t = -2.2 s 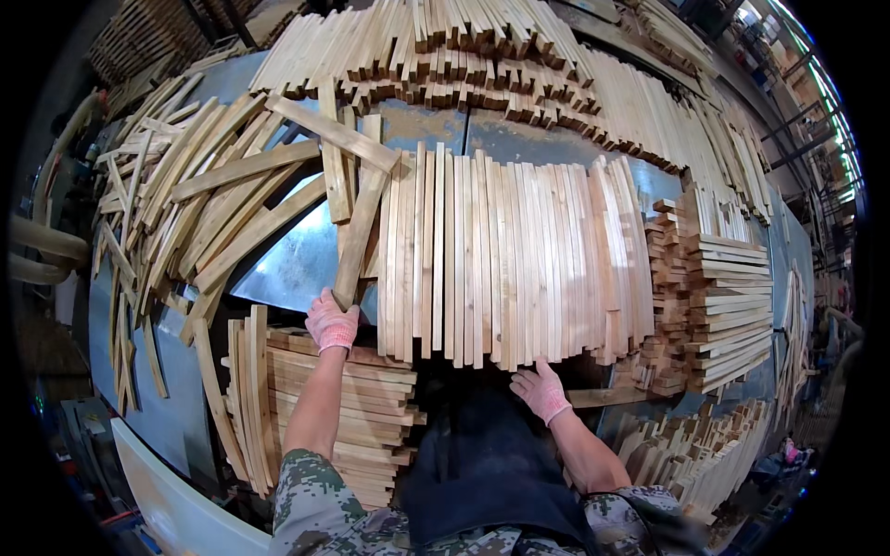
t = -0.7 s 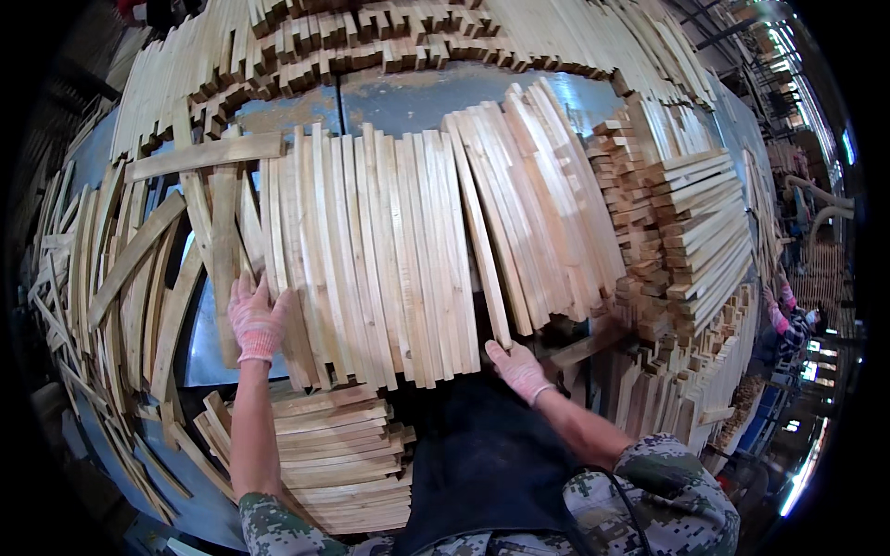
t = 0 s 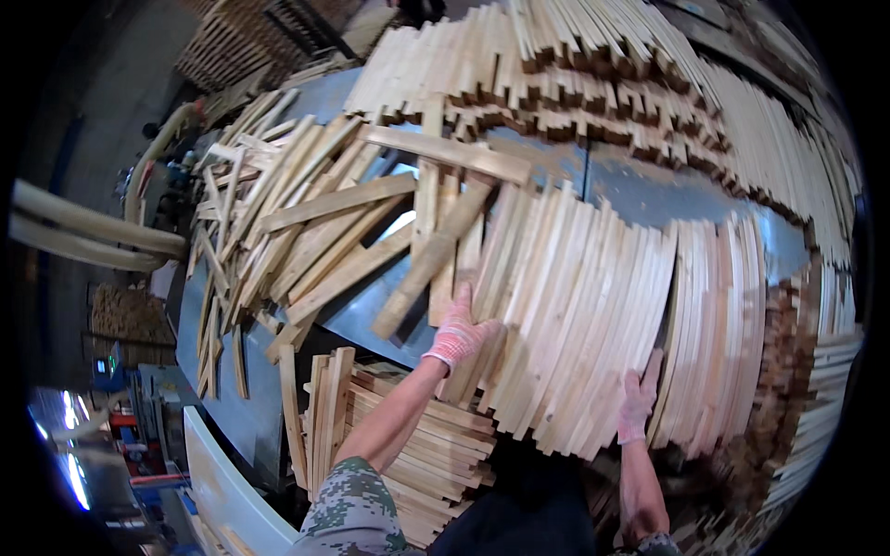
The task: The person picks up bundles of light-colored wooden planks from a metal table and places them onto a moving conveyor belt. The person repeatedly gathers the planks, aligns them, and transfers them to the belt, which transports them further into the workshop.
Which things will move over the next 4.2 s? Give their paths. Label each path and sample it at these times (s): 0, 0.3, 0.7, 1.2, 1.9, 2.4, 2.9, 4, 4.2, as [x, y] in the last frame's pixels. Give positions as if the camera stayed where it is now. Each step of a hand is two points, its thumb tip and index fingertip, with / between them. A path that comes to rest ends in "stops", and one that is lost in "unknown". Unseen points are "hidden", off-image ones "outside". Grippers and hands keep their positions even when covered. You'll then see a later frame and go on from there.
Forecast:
bundle of pale wooden planks: [563, 320] [571, 325] [575, 332] [574, 330] [574, 368] [545, 450] [380, 548] [301, 540] [304, 531]
left hand: [497, 322]/[465, 284] [508, 335]/[488, 299] [507, 357]/[479, 321] [513, 342]/[481, 314] [511, 387]/[494, 355] [478, 510]/[459, 461] outside outside outside
right hand: [632, 374]/[657, 348] [644, 383]/[664, 364] [643, 395]/[632, 394] [635, 383]/[625, 384] [645, 432]/[638, 426] [635, 504]/[630, 490] outside/[461, 555] [310, 539]/[319, 525] [300, 548]/[304, 527]

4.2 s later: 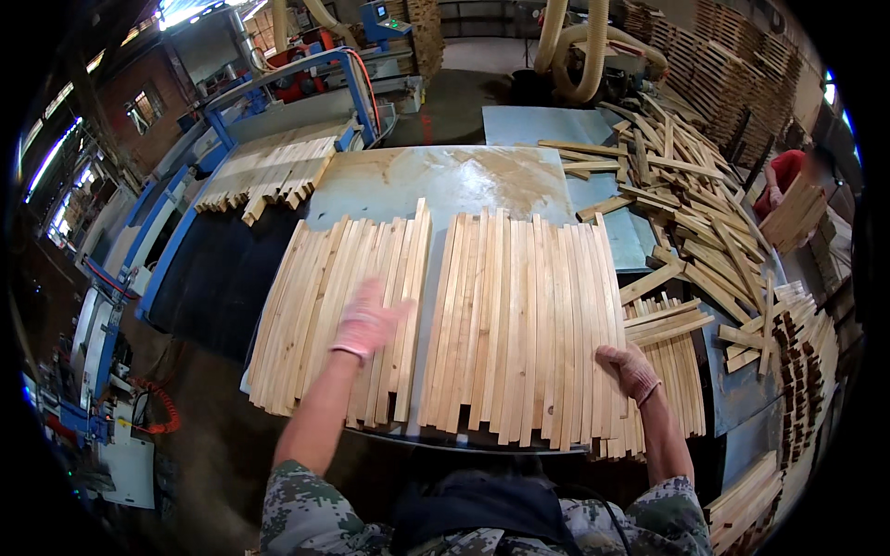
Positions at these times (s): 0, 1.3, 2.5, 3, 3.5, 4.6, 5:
bundle of pale wooden planks: [526, 328] [488, 309] [469, 312] [464, 305] [428, 305] [245, 275] [256, 280]
bundle of pale wooden planks: [341, 314] [338, 317] [345, 310] [341, 311] [327, 330] [196, 275] [200, 268]
left hand: [405, 305]/[373, 279] [287, 313]/[272, 315] [297, 305]/[282, 307] [298, 308]/[279, 303] [294, 314]/[273, 298] [185, 272]/[175, 267] [182, 269]/[173, 264]
right hand: [602, 349]/[599, 339] [594, 309]/[613, 314] [618, 293]/[641, 298] [616, 297]/[634, 304] [599, 305]/[616, 315] [281, 285]/[294, 296] [269, 279]/[291, 288]

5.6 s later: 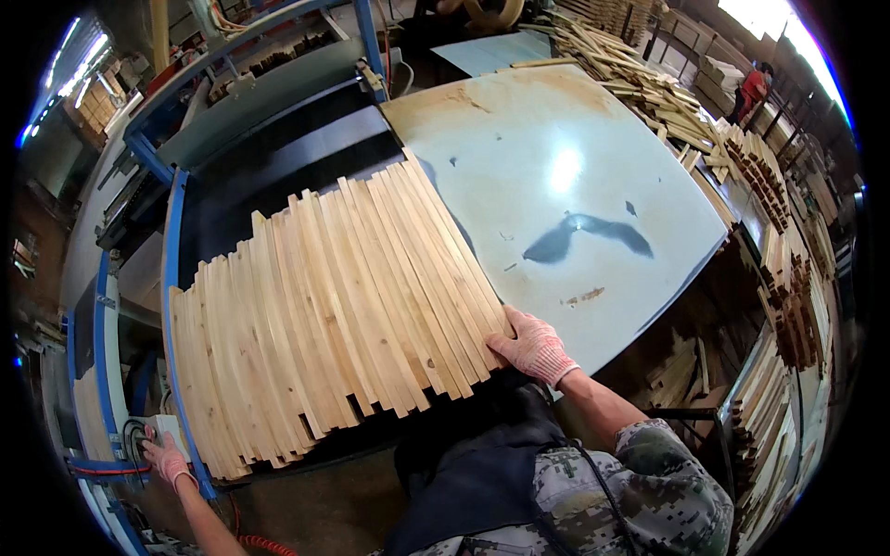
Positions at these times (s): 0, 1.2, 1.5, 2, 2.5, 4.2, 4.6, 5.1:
bundle of pale wooden planks: [389, 289] [326, 138] [326, 138] [326, 138] [326, 138] hidden hidden hidden
bundle of pale wooden planks: [243, 347] [225, 195] [225, 195] [225, 195] [225, 195] hidden hidden hidden
single wooden plank: [456, 243] [494, 236] [486, 226] [490, 214] [554, 232] hidden hidden hidden
left hand: [165, 433]/[142, 439] [183, 425]/[165, 416] [323, 449]/[342, 432] [481, 436]/[492, 423] [585, 407]/[580, 401] [730, 383]/[723, 379] [729, 407]/[722, 406] [742, 425]/[734, 422]
right hand: [494, 334]/[506, 313] [542, 328]/[552, 306] [536, 315]/[545, 294] [542, 299]/[552, 280] [612, 349]/[612, 324] [747, 484]/[744, 489] [761, 488]/[767, 488] [764, 473]/[770, 464]

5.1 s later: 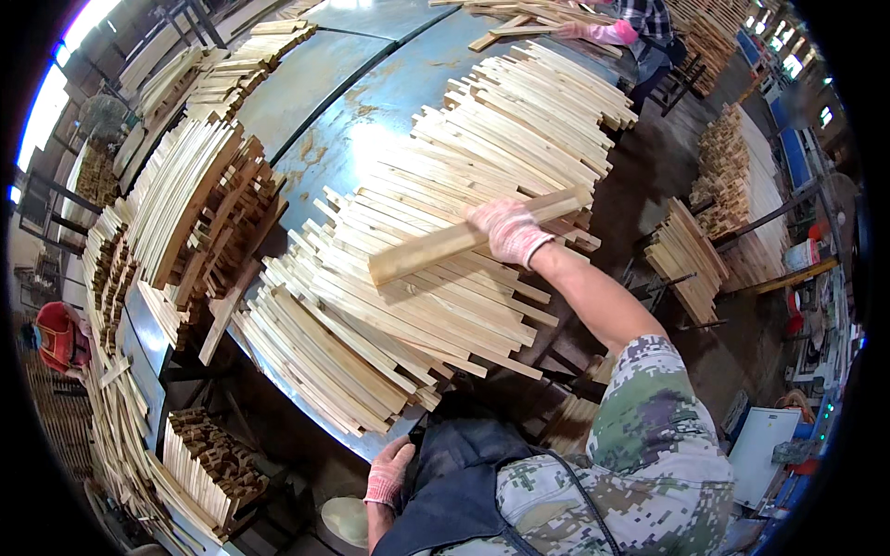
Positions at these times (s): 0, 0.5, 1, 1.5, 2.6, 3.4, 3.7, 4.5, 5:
pair of wooden planks: [476, 234] [479, 281] [483, 384] [554, 441] [647, 454] hidden hidden hidden hidden
left hand: [411, 448]/[407, 438] [414, 442]/[415, 431] [474, 463]/[468, 419] [508, 509]/[511, 472] [413, 474]/[412, 472] [405, 417]/[389, 396] [424, 367]/[392, 352] [425, 324]/[385, 343] [420, 312]/[404, 317]
right hand: [497, 230]/[475, 211] [479, 293]/[472, 260] [484, 370]/[483, 358] [545, 451]/[560, 423] [640, 450]/[637, 449] [586, 334]/[597, 315] [538, 267]/[550, 246] [466, 167]/[482, 175] [469, 169]/[488, 172]

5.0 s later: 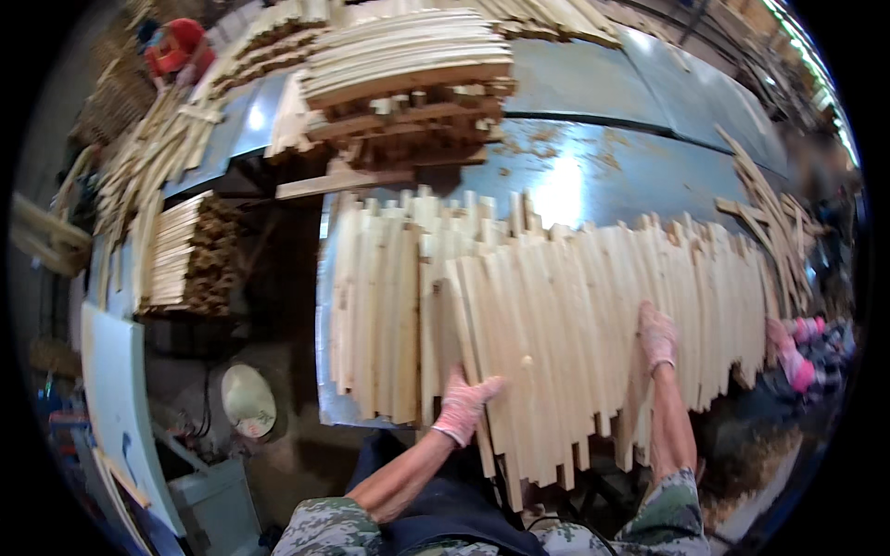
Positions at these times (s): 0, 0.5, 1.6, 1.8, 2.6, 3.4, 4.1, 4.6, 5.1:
bundle of uneven-length wooden planks: [542, 354] [549, 329] [169, 406] [163, 420] [130, 439] [134, 439] [137, 430] [140, 435] [138, 437]
left hand: [503, 378]/[482, 361] [488, 385]/[451, 358] [160, 482]/[167, 482] [153, 478]/[163, 481] [118, 469]/[120, 481] [125, 481]/[132, 498] stops
right hand: [642, 307]/[647, 320] [645, 278]/[637, 284] [121, 338]/[138, 325] [118, 367]/[128, 348] [101, 392]/[110, 380] [103, 386]/[110, 378] [108, 384]/[109, 377] [105, 387]/[107, 378] [101, 388]/[105, 379]

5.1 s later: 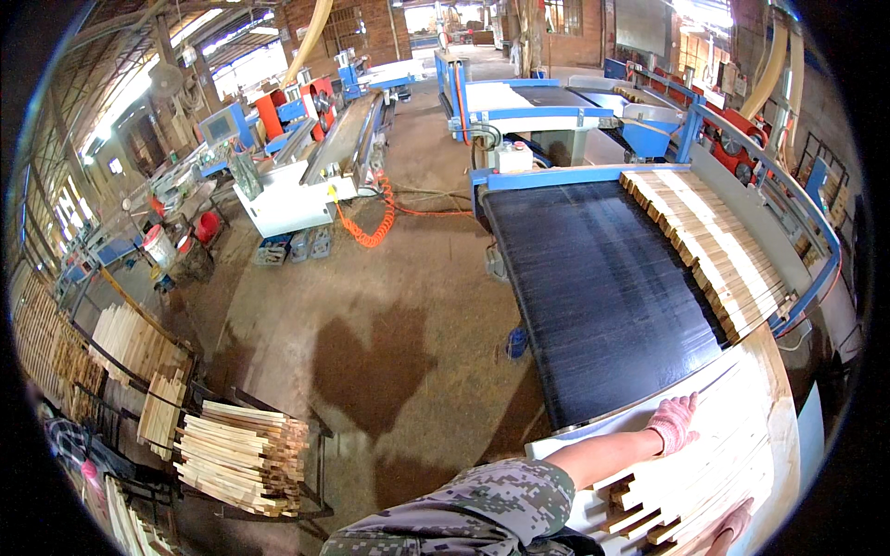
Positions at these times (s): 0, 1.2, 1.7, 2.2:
right hand: [751, 490]/[747, 496] [754, 497]/[744, 509] [752, 500]/[745, 516] [752, 501]/[747, 520]

